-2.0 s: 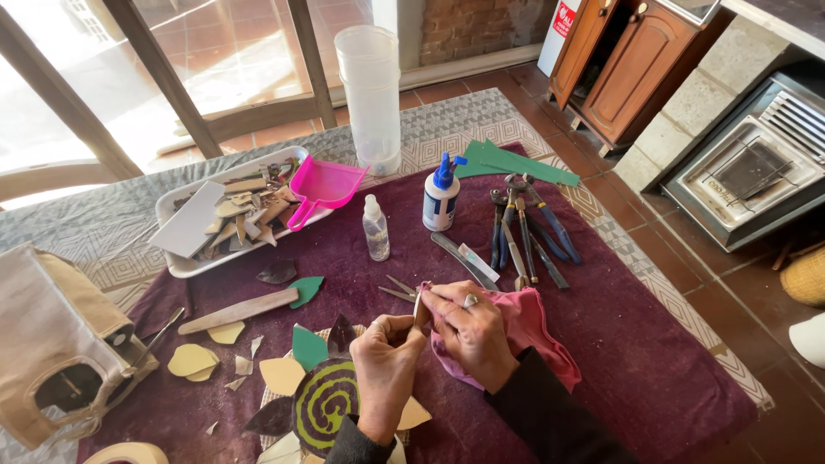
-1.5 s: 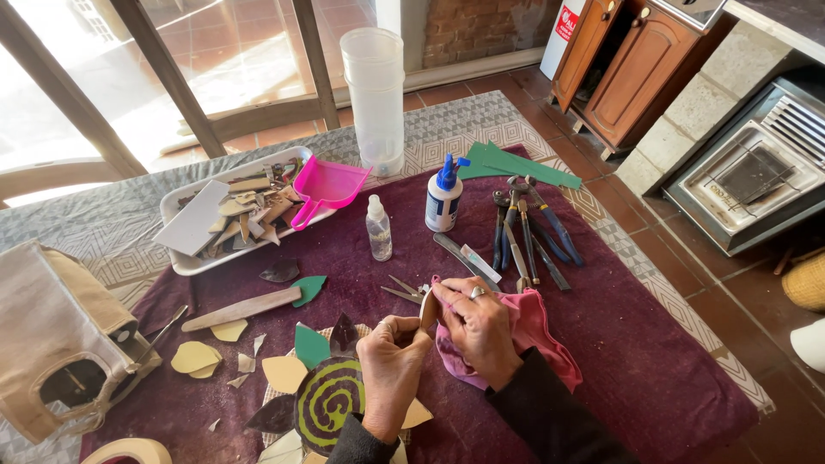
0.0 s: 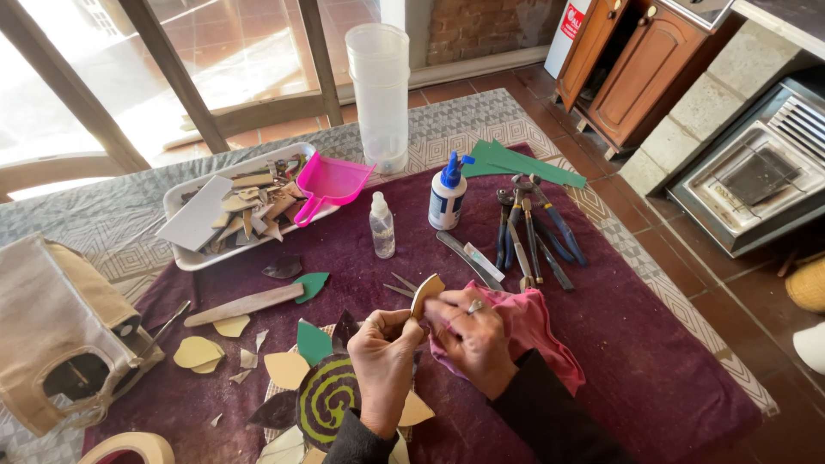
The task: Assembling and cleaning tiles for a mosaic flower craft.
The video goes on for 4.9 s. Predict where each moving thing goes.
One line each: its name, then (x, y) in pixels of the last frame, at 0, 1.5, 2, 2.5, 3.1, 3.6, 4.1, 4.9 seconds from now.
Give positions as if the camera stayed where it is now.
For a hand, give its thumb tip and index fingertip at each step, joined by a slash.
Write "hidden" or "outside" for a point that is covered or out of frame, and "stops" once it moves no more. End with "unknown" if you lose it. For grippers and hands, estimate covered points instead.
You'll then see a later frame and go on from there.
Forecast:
yellow petal-shaped tile: (427, 295) (437, 309) (430, 301) (350, 264) (333, 266) (356, 278) (359, 280) (338, 266)
pink cloth: (526, 330) (535, 334) (489, 334) (459, 368) stops
small clear spray bottle: (382, 227) (382, 227) (382, 227) (382, 227) (389, 220) (391, 285) (388, 287) (393, 234)
left hand: (413, 321)/(412, 316) (432, 329)/(428, 323) (408, 317)/(411, 314) (336, 291)/(338, 285) (317, 292)/(321, 287) (338, 292)/(343, 289) (342, 292)/(346, 289) (322, 290)/(324, 288)
right hand: (429, 319)/(432, 302) (451, 290)/(453, 283) (479, 271)/(476, 266) (427, 279)/(444, 240) (381, 242)/(389, 179) (378, 303)/(368, 261) (374, 304)/(359, 263) (373, 236)/(384, 189)

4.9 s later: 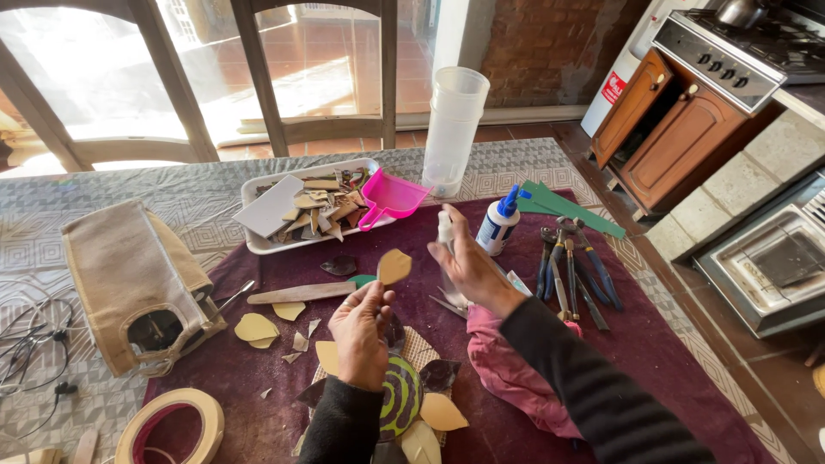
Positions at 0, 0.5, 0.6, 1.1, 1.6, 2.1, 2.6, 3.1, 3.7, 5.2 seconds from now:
yellow petal-shaped tile: (393, 267) (394, 266) (396, 263) (460, 296) (462, 300) (464, 303) (465, 304) (463, 302) (469, 306) (478, 315)
pink cloth: (514, 370) (514, 370) (514, 370) (527, 320) (571, 339) (561, 346) (561, 349) (563, 346) (569, 347) (517, 349)
small clear spray bottle: (447, 245) (430, 240) stops
left hand: (376, 286)/(378, 285) (370, 283)/(373, 282) (373, 284)/(376, 283) (441, 315)/(445, 314) (454, 324)/(454, 322) (446, 323)/(446, 320) (452, 327)/(451, 321) (450, 326)/(451, 323) (458, 328)/(458, 325) (461, 331)/(461, 329)
right hand: (431, 244)/(447, 203) (423, 258)/(457, 194) (450, 287)/(463, 249) (520, 286)/(521, 285) (471, 322)/(484, 299) (463, 334)/(467, 321) (475, 320)/(478, 313) (473, 324)/(475, 316) (481, 317)/(485, 308) (506, 298)/(502, 300)

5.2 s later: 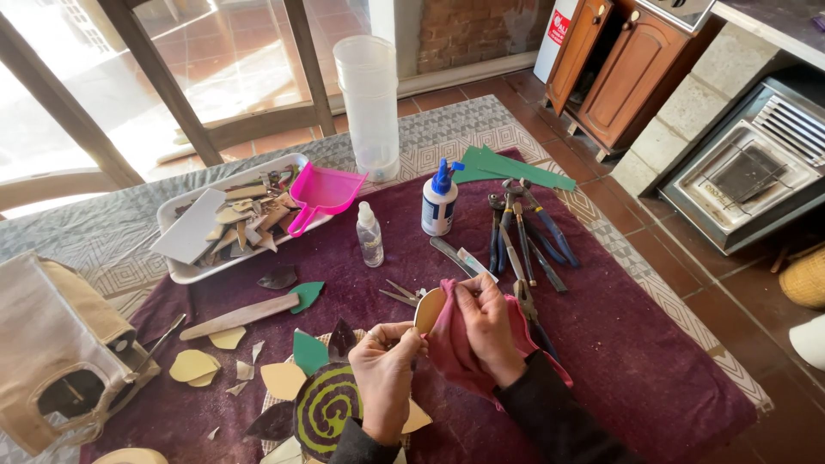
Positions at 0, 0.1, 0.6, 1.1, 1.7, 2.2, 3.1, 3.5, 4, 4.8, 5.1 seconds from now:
yellow petal-shaped tile: (429, 309) (430, 307) (419, 307) (396, 310) hidden hidden hidden hidden (417, 330) (393, 315) (411, 324)
pink cloth: (467, 342) (461, 336) (459, 347) (458, 344) (510, 339) (510, 337) (514, 337) (513, 334) (466, 356) (497, 342) (508, 341)
left hand: (413, 329)/(414, 326) (407, 327)/(409, 325) (391, 311)/(397, 310) (390, 309)/(400, 297) (417, 326)/(418, 309) (416, 328)/(418, 306) (411, 322)/(412, 305) (427, 332)/(432, 318) (409, 324)/(411, 305) (387, 315)/(383, 297) (413, 323)/(410, 301)
right hand: (458, 284)/(455, 287) (474, 277)/(466, 281) (441, 302)/(444, 278) (453, 295)/(452, 286) (425, 323)/(427, 314) (424, 317)/(427, 310) (423, 324)/(423, 300) (437, 307)/(435, 301) (443, 306)/(444, 298) (427, 321)/(433, 324) (423, 324)/(425, 314)

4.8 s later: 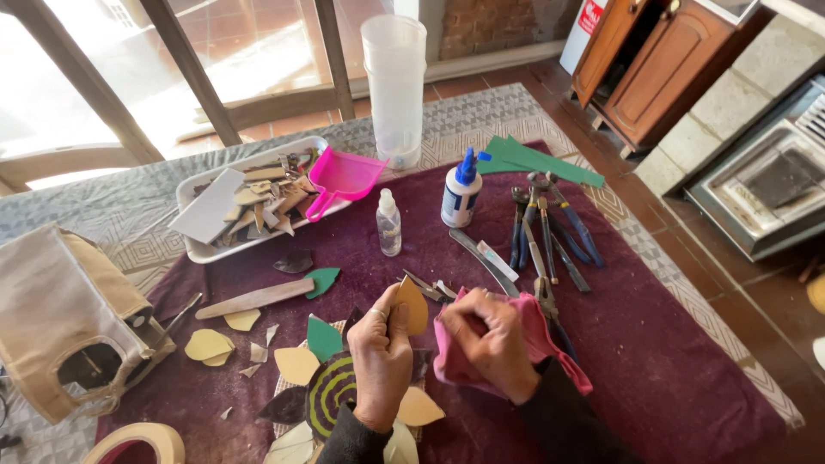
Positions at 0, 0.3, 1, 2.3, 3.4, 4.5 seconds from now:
yellow petal-shaped tile: (410, 307) (430, 317) (417, 303) (379, 340) stops
yellow petal-shaped tile: (419, 407) (419, 407) (419, 407) (419, 407) (419, 407) (408, 287)
pink cloth: (516, 340) (527, 338) (517, 334) (473, 344) stops
left hand: (403, 306)/(400, 288) (431, 316)/(429, 293) (406, 303)/(405, 283) (278, 293)/(259, 278) (299, 296)/(282, 281) (402, 323)/(408, 294)
right hand: (444, 314)/(450, 318) (441, 317)/(443, 308) (440, 316)/(448, 307) (410, 315)/(406, 308) (396, 330)/(407, 315) (433, 304)/(452, 302)

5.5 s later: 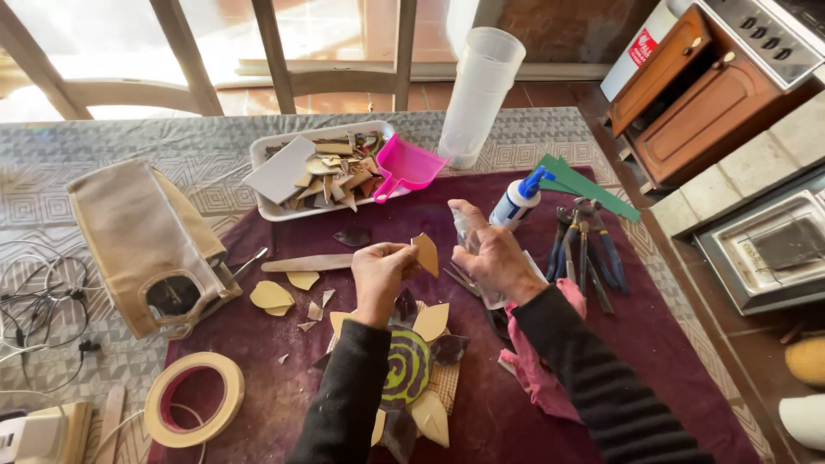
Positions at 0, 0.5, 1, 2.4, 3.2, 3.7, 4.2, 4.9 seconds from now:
yellow petal-shaped tile: (425, 254) (434, 237) (436, 240) (389, 243) (446, 262) (473, 283) (470, 298) (464, 302)
pink cloth: (541, 357) (541, 357) (541, 357) (539, 330) (571, 296) (621, 263) (612, 266) (603, 270)
small clear spray bottle: (467, 236) (461, 242) (461, 239) (455, 219) stops
left hand: (413, 245)/(414, 249) (423, 228)/(423, 233) (428, 233)/(427, 234) (370, 252)/(371, 243) (427, 268)/(428, 264) (468, 295)/(467, 296) (471, 304)/(467, 303) (466, 305)/(461, 304)
right hand: (457, 245)/(458, 190) (449, 254)/(451, 209) (450, 249)/(451, 207) (501, 328)/(504, 297) (587, 258)/(599, 259) (476, 289)/(482, 277) (478, 287)/(483, 277) (472, 289)/(475, 281)

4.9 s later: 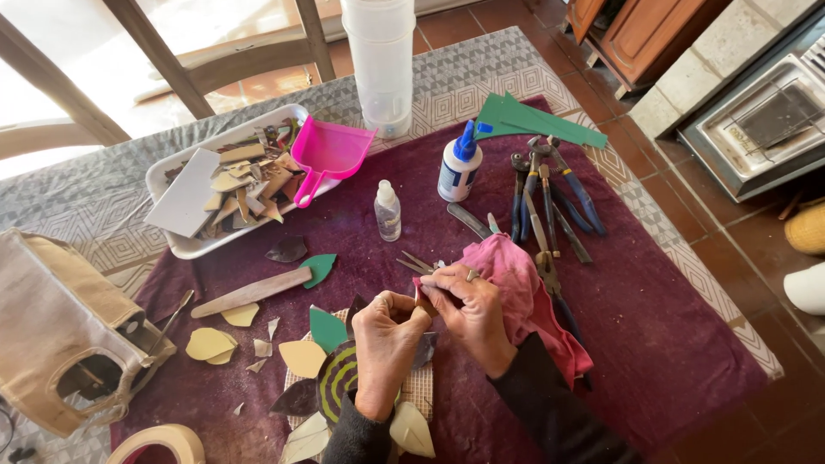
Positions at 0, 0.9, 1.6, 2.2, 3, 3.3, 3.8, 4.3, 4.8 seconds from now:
yellow petal-shaped tile: (424, 300) (427, 304) (440, 307) (412, 289) (428, 303) (434, 293) (428, 274) (436, 290) (442, 298)
left hand: (423, 308)/(418, 308) (423, 312)/(418, 311) (425, 315)/(422, 316) (400, 303)/(401, 300) (405, 300)/(408, 284) (426, 305)/(428, 295) (419, 299)/(419, 287) (427, 306)/(425, 295) (437, 307)/(433, 296)
right hand: (424, 290)/(424, 282) (428, 287)/(427, 279) (440, 278)/(436, 277) (430, 292)/(430, 281) (445, 289)/(442, 281) (446, 276)/(456, 264) (437, 289)/(445, 285) (478, 252)/(477, 248) (442, 279)/(445, 274)

